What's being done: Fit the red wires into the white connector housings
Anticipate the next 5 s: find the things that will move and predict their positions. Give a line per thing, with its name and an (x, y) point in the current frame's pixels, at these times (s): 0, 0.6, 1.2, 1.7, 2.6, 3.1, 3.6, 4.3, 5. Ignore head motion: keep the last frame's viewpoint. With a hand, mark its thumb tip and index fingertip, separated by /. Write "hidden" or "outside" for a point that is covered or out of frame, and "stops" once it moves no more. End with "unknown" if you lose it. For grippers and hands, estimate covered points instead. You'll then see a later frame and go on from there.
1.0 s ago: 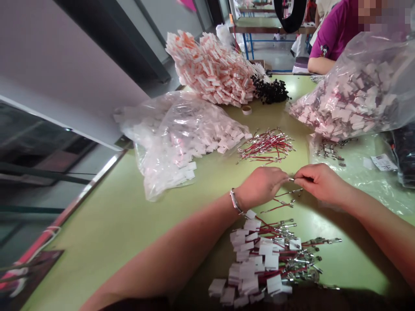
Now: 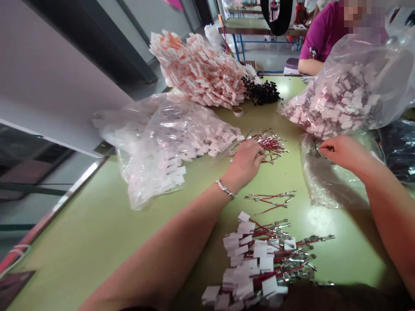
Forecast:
red wire with metal ends: (262, 155) (272, 163) (280, 179) (280, 179) hidden hidden hidden hidden hidden
red wire with metal ends: hidden hidden hidden hidden (257, 155) (263, 155) (280, 163) (280, 179) hidden
small bunch of red wires: (271, 201) (271, 201) (271, 201) (277, 192) (274, 183) stops
small metal terminal: (320, 149) (299, 153) (286, 180) (287, 178) hidden hidden hidden hidden hidden
small metal terminal: hidden hidden hidden hidden hidden (315, 147) (285, 168) (284, 179) hidden
left hand: (264, 156)/(263, 158) (275, 164)/(277, 172) (278, 180)/(278, 185) (277, 199)/(281, 171) (258, 158)/(258, 162) (269, 156)/(271, 163) (283, 169)/(281, 179) (282, 182)/(281, 188) (268, 153)/(267, 165)
right hand: (322, 151)/(322, 155) (303, 156)/(300, 156) (288, 180)/(291, 188) (291, 177)/(291, 181) (327, 149)/(329, 154) (316, 150)/(316, 151) (288, 170)/(286, 173) (285, 181)/(287, 187) (317, 153)/(318, 157)

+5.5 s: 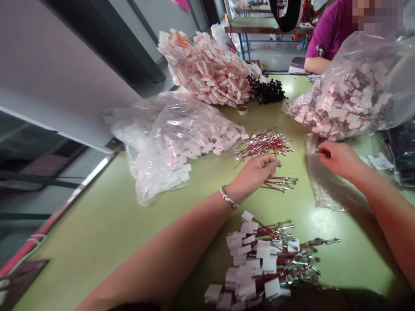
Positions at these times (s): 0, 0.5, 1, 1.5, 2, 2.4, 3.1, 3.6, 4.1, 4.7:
red wire with metal ends: (274, 161) (283, 168) (284, 175) hidden hidden hidden hidden hidden hidden hidden
red wire with metal ends: hidden hidden hidden (262, 154) (270, 156) (284, 166) (273, 176) hidden hidden hidden
small metal terminal: (317, 151) (290, 167) (289, 176) hidden hidden hidden hidden hidden hidden hidden
small metal terminal: hidden hidden hidden hidden (320, 145) (290, 165) (287, 175) hidden hidden hidden
small metal terminal: hidden hidden hidden hidden hidden hidden hidden (329, 144) (319, 151) (313, 150)
left hand: (280, 162)/(279, 169) (285, 169)/(281, 178) (285, 173)/(283, 179) (264, 160)/(263, 165) (274, 157)/(276, 161) (284, 169)/(281, 180) (259, 151)/(261, 151) (225, 145)/(226, 146) (252, 154)/(246, 151) (243, 144)/(245, 150)
right hand: (319, 156)/(318, 158) (293, 170)/(292, 174) (291, 177)/(293, 184) (329, 146)/(329, 151) (323, 149)/(321, 151) (292, 168)/(287, 170) (290, 177)/(287, 181) (330, 148)/(328, 151) (322, 153)/(322, 155) (318, 153)/(317, 155)

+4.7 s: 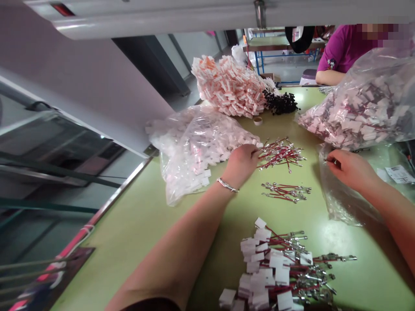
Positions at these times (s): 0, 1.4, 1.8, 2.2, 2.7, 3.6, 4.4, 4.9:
red wire with metal ends: (261, 153) (271, 153) (271, 146) (278, 145) (293, 170) (297, 182) hidden hidden
red wire with metal ends: hidden hidden hidden hidden hidden hidden (275, 162) (283, 165)
small metal terminal: (326, 160) (316, 166) (309, 164) (298, 165) (304, 170) (301, 182) hidden hidden
left hand: (258, 153)/(260, 158) (275, 154)/(274, 154) (273, 145)/(272, 145) (275, 144)/(275, 145) (295, 170)/(295, 176) (297, 183)/(297, 188) (275, 165)/(273, 170) (284, 168)/(290, 165)
right hand: (331, 163)/(330, 165) (321, 169)/(318, 170) (312, 168)/(308, 168) (300, 176)/(299, 178) (307, 174)/(303, 173) (304, 183)/(303, 190) (343, 154)/(347, 162) (331, 163)/(329, 163)

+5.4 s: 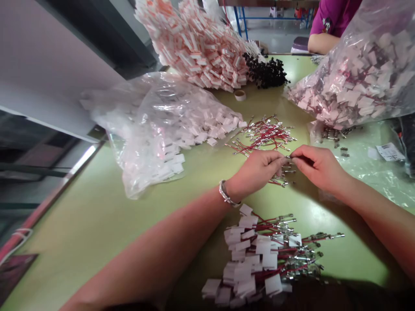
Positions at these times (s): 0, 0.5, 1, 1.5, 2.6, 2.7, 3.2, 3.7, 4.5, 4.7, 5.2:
red wire with metal ends: (283, 158) (273, 173) hidden hidden hidden hidden hidden hidden hidden hidden hidden
red wire with metal ends: hidden hidden (264, 138) (261, 130) (284, 156) (285, 156) (286, 168) hidden hidden hidden hidden
red wire with metal ends: hidden hidden hidden hidden hidden hidden hidden hidden hidden (252, 133) (269, 142)
small bunch of red wires: (281, 175) (281, 175) (281, 175) (281, 175) (281, 175) (281, 175) (281, 175) (268, 176) (267, 169) (266, 167) (289, 164)
small metal terminal: (290, 156) (287, 175) hidden hidden hidden hidden hidden hidden hidden hidden hidden
small metal terminal: hidden hidden hidden (321, 138) (291, 154) (292, 154) (292, 167) hidden hidden hidden hidden
left hand: (285, 161)/(281, 175) (270, 148)/(267, 153) (262, 141)/(261, 145) (261, 126)/(262, 127) (285, 159)/(282, 172) (285, 159)/(282, 171) (279, 172)/(281, 175) (239, 141)/(245, 138) (258, 140)/(256, 144) (254, 134)/(258, 137) (275, 145)/(272, 148)
right hand: (294, 161)/(292, 165) (288, 179)/(288, 185) (327, 141)/(324, 145) (325, 143)/(322, 144) (297, 160)/(291, 163) (297, 160)/(292, 163) (297, 172)/(300, 179) (281, 185)/(280, 171) (288, 174)/(277, 170) (287, 172)/(278, 167) (344, 139)/(346, 144)

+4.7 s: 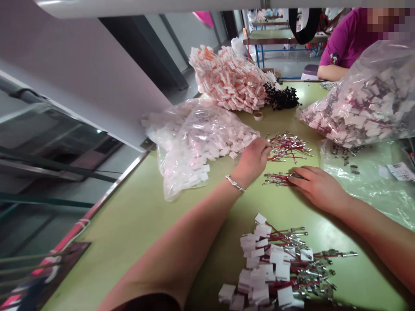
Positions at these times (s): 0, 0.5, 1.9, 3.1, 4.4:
red wire with metal ends: (269, 149) (284, 158) (295, 171) (297, 179) (299, 181)
small bunch of red wires: (279, 180) (300, 178) stops
small metal terminal: hidden hidden hidden (356, 164) (304, 180)
left hand: (271, 150)/(274, 153) (289, 160)/(286, 163) (302, 173)/(295, 184) (294, 180)/(294, 186) (298, 186)/(296, 189)
right hand: (299, 185)/(290, 180) (353, 156)/(355, 161) (315, 168)/(317, 170) (349, 167)/(351, 167) (306, 184)/(309, 191)

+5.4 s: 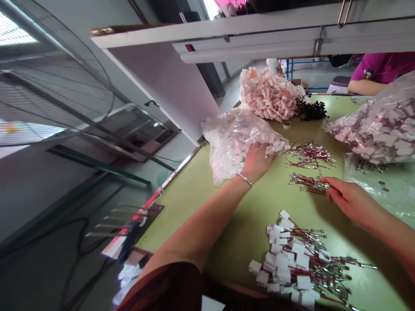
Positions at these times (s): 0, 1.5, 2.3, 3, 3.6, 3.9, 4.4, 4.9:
red wire with metal ends: (320, 175) (324, 178) (313, 179) (313, 179) (314, 189) (313, 198) (315, 221) (315, 221)
white connector housing: hidden hidden (302, 177) (305, 175) (309, 187) (301, 195) (298, 212) (298, 212)
left hand: (277, 156)/(275, 150) (264, 152)/(266, 145) (304, 178)/(307, 173) (307, 178)/(309, 173) (311, 188)/(309, 187) (290, 162)/(287, 161) (274, 155)/(279, 152) (302, 173)/(302, 169)
right hand: (329, 191)/(319, 191) (327, 179)/(325, 184) (320, 182)/(320, 185) (320, 182)/(317, 186) (315, 191)/(315, 197) (308, 203)/(309, 209) (313, 189)/(313, 193) (317, 183)/(314, 187)

